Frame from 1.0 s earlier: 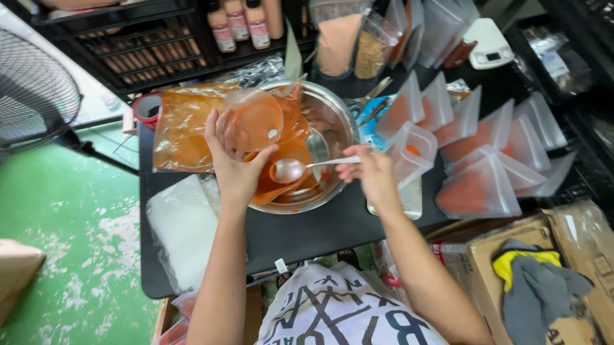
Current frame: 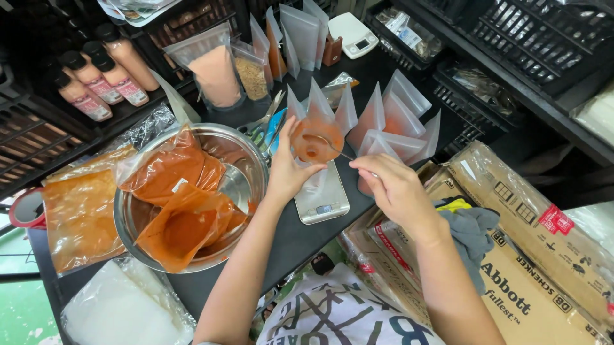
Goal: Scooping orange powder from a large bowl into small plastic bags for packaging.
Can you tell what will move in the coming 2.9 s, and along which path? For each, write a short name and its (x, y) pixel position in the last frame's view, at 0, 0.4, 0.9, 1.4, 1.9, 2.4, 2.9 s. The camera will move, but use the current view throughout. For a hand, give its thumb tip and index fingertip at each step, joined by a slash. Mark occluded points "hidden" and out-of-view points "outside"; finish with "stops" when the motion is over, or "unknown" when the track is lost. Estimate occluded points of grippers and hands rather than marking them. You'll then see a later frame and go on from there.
orange-stained plastic funnel: (317, 142) (315, 142) (265, 129) (110, 216) (153, 214) stops
metal spoon: (342, 154) (339, 155) (353, 141) (212, 229) hidden hidden hidden
left hand: (326, 166)/(290, 114) (325, 167)/(287, 116) (289, 156)/(228, 121) (133, 220)/(60, 226) (180, 174)/(125, 157) (312, 174)/(313, 169) (313, 159)/(321, 164)
right hand: (362, 169)/(350, 164) (359, 173)/(347, 169) (429, 143)/(410, 144) (228, 227)/(224, 221) (285, 155)/(306, 127) (307, 167)/(312, 168) (327, 156)/(340, 161)

